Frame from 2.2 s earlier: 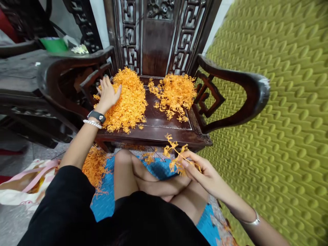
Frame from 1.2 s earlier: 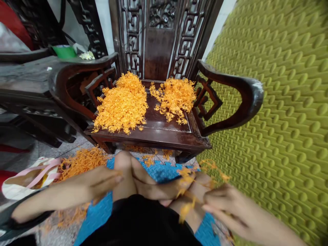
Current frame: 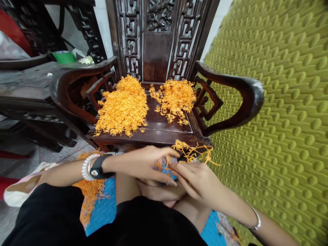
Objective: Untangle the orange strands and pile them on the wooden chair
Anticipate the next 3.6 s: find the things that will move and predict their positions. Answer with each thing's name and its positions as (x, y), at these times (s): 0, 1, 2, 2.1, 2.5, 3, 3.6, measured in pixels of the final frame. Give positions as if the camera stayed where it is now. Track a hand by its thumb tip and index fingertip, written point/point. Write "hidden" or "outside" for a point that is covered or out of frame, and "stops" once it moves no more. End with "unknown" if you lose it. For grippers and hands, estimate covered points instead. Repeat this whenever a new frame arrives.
orange branching plastic sprig: (189, 152) (214, 158) (180, 151) (177, 159) (165, 183) (166, 182) (162, 161)
left hand: (175, 181)/(181, 160) (126, 137)/(125, 140) (172, 155)/(173, 143) (172, 161)/(170, 159) (164, 166)/(159, 167) (163, 183)/(164, 189) (159, 170)/(162, 174)
right hand: (175, 172)/(173, 176) (223, 168)/(222, 175) (187, 132)/(186, 137) (183, 138)/(181, 141) (173, 158)/(170, 160) (176, 189)/(180, 185) (183, 173)/(181, 163)

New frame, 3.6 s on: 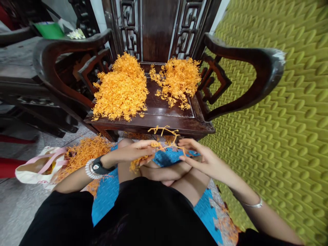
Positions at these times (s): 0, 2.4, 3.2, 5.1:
orange branching plastic sprig: (161, 143) (236, 156) (169, 149) hidden
left hand: (159, 151)/(161, 156) (99, 94)/(94, 108) (164, 137)/(164, 136) unknown
right hand: (183, 155)/(181, 145) (248, 162)/(244, 163) (174, 141)/(171, 143) unknown

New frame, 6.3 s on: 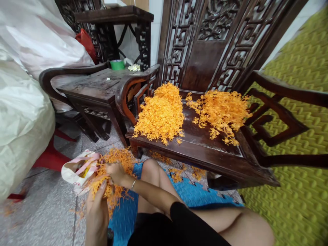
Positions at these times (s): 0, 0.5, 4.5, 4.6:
orange branching plastic sprig: (104, 182) (115, 175) (234, 206) (235, 205)
left hand: (106, 178)/(106, 172) (118, 170)/(118, 166) unknown
right hand: (106, 172)/(110, 173) (118, 165)/(116, 169) (236, 205)/(225, 211) (237, 204)/(228, 211)

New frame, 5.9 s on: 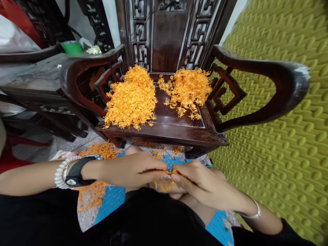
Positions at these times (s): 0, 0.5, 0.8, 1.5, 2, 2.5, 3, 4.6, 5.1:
orange branching plastic sprig: (168, 178) (172, 210) (173, 211) (174, 178) (164, 168) (147, 191) (170, 167) (160, 169) (145, 150)
left hand: (169, 175)/(159, 182) (159, 206)/(151, 212) (161, 210)/(152, 208) (172, 181)/(164, 174) (161, 169)/(171, 165) (128, 155)/(142, 152) (150, 149)/(157, 147) unknown
right hand: (171, 177)/(179, 187) (179, 207)/(188, 217) (182, 213)/(191, 220) (174, 180)/(180, 191) (169, 173)/(157, 174) (163, 195)/(150, 191) (184, 172)/(178, 170) (171, 177)/(167, 177) (164, 166)/(158, 157)

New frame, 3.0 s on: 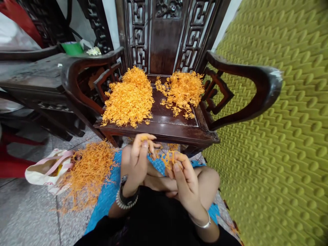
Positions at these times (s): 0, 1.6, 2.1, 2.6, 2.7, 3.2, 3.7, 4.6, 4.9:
orange branching plastic sprig: (163, 156) (154, 159) (141, 142) (83, 130) (61, 122) hidden hidden hidden hidden
small orange stem piece: hidden hidden hidden hidden hidden hidden (130, 69) (150, 79) (153, 84)
right hand: (176, 161)/(171, 159) (164, 166)/(161, 166) (158, 156)/(152, 149) (145, 172)/(150, 184) (153, 159)/(152, 170) (133, 76)/(130, 75) (129, 61)/(129, 73) (151, 76)/(151, 82) (155, 81)/(154, 87)

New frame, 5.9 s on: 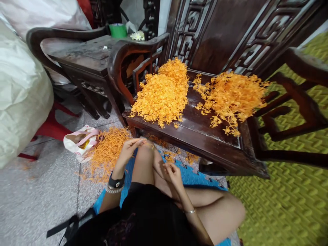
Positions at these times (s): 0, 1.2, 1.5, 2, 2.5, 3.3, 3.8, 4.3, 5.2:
tangled orange flower strands: (170, 156) (170, 156) (170, 156) (188, 171) (233, 189) outside outside (279, 237) (204, 167)
left hand: (142, 140)/(145, 140) (115, 141)/(107, 137) (133, 147)/(131, 142) (181, 173)/(182, 163) (179, 159)/(180, 155) (179, 153)/(178, 152) unknown
right hand: (166, 163)/(165, 166) (169, 156)/(171, 154) (175, 160)/(176, 159) (194, 177)/(189, 178) (247, 202)/(240, 212) unknown

